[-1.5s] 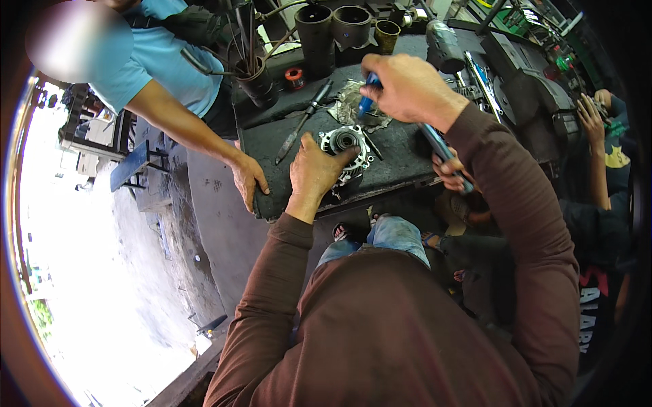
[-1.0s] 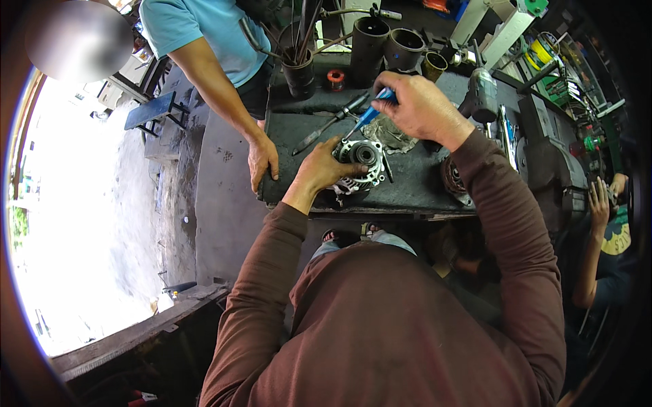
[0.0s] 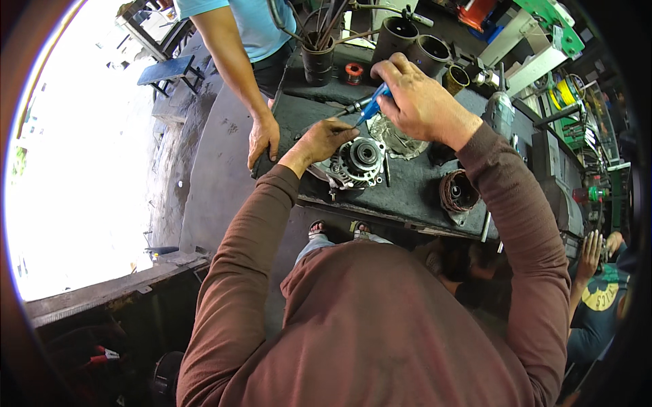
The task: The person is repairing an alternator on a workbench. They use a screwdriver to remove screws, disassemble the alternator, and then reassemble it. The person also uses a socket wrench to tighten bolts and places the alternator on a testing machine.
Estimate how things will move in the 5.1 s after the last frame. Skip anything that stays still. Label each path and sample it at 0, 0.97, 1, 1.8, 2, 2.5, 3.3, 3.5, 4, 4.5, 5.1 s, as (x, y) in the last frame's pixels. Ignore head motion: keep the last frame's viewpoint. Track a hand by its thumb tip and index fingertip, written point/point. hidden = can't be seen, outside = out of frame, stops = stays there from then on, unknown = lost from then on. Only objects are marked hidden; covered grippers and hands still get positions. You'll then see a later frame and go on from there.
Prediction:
right hand: (371, 93)/(379, 73) (369, 100)/(379, 76) (371, 100)/(381, 76) (375, 99)/(386, 80) (364, 92)/(378, 70) (380, 102)/(389, 83) (370, 98)/(376, 86) (373, 91)/(391, 84) (365, 96)/(382, 71) (376, 100)/(391, 80) (366, 99)/(384, 83)

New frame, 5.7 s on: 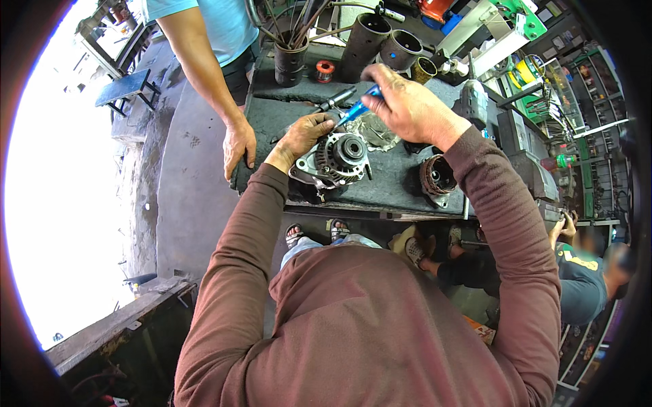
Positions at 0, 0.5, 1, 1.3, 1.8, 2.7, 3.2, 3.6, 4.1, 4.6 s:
blue-handled screwdriver: (358, 109) (356, 108) (353, 113) (370, 139) (364, 141) (355, 145) (357, 140) (361, 142) (356, 141) (356, 146)
left hand: (331, 120)/(337, 126) (332, 124)/(338, 131) (328, 121)/(335, 125) (334, 154)/(340, 136) (336, 162)/(343, 139) (339, 174)/(332, 162) stops
right hand: (356, 95)/(370, 79) (358, 94)/(374, 84) (356, 100)/(375, 93) (382, 123)/(389, 111) (372, 136)/(374, 119) (355, 143)/(364, 111) (357, 145)/(368, 116) (361, 140)/(375, 116) (361, 142)/(360, 112) (355, 141)/(362, 115)

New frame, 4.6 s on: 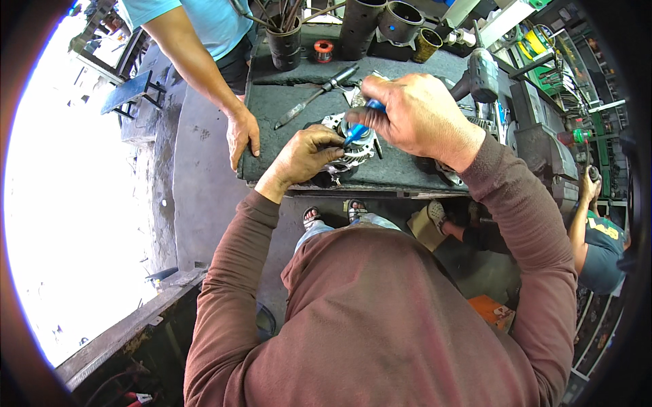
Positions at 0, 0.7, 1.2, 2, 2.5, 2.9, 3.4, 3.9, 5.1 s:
silver alternator housing with pulley: (347, 144) (349, 145) (348, 144) (348, 146) (349, 142) (321, 163) (323, 161) (324, 159) (336, 147)
blue-handled screwdriver: (361, 126) (362, 130) (362, 125) (358, 134) (361, 131) (350, 136) (336, 143) (322, 149) (499, 148)
left hand: (344, 159)/(342, 143) (345, 158)/(342, 146) (349, 161)/(341, 142) (343, 159)/(340, 149) (345, 157)/(339, 144) (331, 161)/(328, 131) (330, 171)/(335, 140) (335, 170)/(341, 139) (342, 162)/(325, 126)
right hand: (358, 121)/(365, 93) (360, 126)/(363, 94) (353, 119)/(356, 85) (359, 123)/(357, 95) (363, 126)/(358, 97) (339, 145)/(335, 112) (333, 145)/(337, 123) (342, 133)/(339, 104) (525, 98)/(528, 102)

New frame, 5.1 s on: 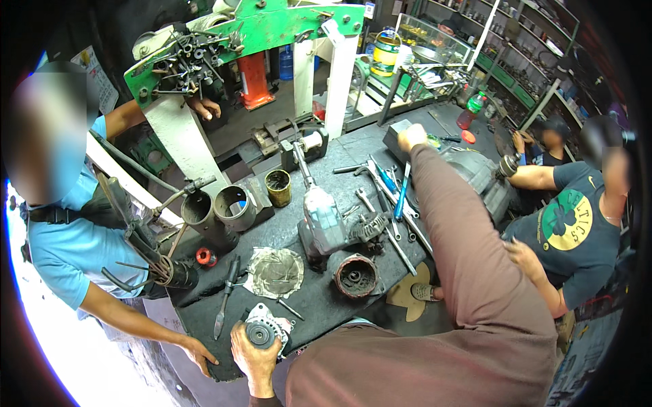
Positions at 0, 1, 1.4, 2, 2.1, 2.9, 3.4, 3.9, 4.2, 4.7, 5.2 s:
silver alternator housing with pulley: (265, 331) (271, 328) (268, 324) (265, 327) (270, 321) (266, 318) (264, 315) (270, 316) (275, 313) (270, 317) (268, 319)
metal T-handle socket wrench: hidden hidden hidden hidden (344, 313) (305, 311) (283, 299) (286, 301) (291, 293) (298, 299) (288, 305)
left hand: (276, 337)/(246, 321) (284, 338)/(253, 323) (279, 334)/(249, 319) (277, 330)/(243, 318) (281, 327)/(247, 307) (280, 318)/(241, 301) (277, 318)/(244, 306) (285, 321)/(253, 307) (289, 320)/(255, 301) (281, 322)/(252, 306) (282, 324)/(252, 309)
right hand: (404, 132)/(409, 132) (439, 42)/(444, 43) (448, 30)/(451, 27) (390, 216)/(365, 222) (334, 311)/(332, 310) (309, 313)/(306, 305) (289, 312)/(285, 310) (289, 309)/(297, 302) (291, 302)/(299, 294) (295, 306)/(285, 304) (290, 323)/(287, 315)

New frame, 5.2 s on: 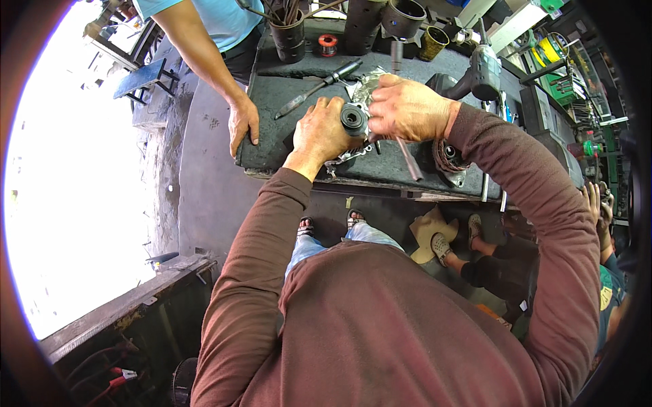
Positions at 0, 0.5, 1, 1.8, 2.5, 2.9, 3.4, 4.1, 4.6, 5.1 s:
silver alternator housing with pulley: (348, 128) (351, 131) (354, 132) (346, 136) (349, 134) (351, 130) (345, 134) (355, 136) stops
metal T-handle socket wrench: (393, 118) (409, 126) (406, 128) (356, 80) (354, 79) (353, 66) (412, 86) (394, 100) (385, 94) (387, 94)
left hand: (359, 142)/(340, 109) (361, 146)/(346, 108) (365, 148)/(348, 111) (346, 148)/(327, 112) (349, 145)/(331, 110) (353, 142)/(329, 109) (328, 149)/(348, 109) (358, 160)/(344, 105) (361, 159)/(346, 108) (364, 160)/(348, 106)
right hand: (380, 136)/(384, 126) (384, 130)/(391, 120) (389, 127)/(397, 127) (352, 87)/(349, 77) (335, 86)/(352, 90) (334, 72)/(353, 72) (390, 87)/(405, 84) (371, 106)/(382, 93) (368, 100)/(378, 95) (365, 94)/(375, 93)

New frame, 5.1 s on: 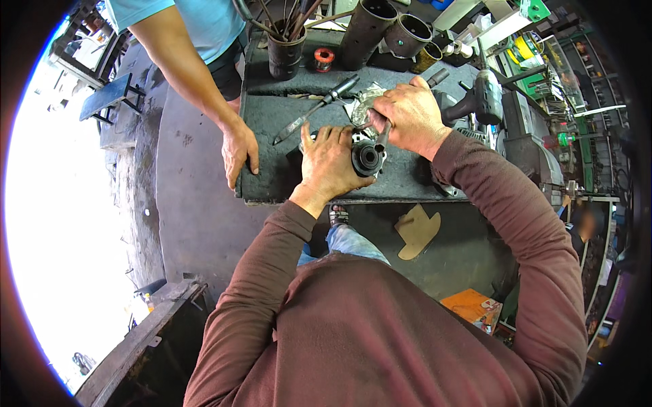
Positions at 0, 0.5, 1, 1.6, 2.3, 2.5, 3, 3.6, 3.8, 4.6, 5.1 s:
metal T-handle socket wrench: (394, 118) (395, 118) (394, 118) (415, 131) (415, 142) (417, 139) (419, 154) (420, 153) (420, 153) (410, 143) (419, 147)
right hand: (373, 119)/(382, 117) (373, 117)/(384, 115) (380, 121)/(390, 123) (398, 131)/(414, 130) (399, 152)/(403, 143) (401, 148)/(405, 141) (396, 151)/(406, 146) (406, 153)/(410, 152) (404, 154)/(410, 157) (401, 155)/(401, 152) (396, 153)/(406, 145)

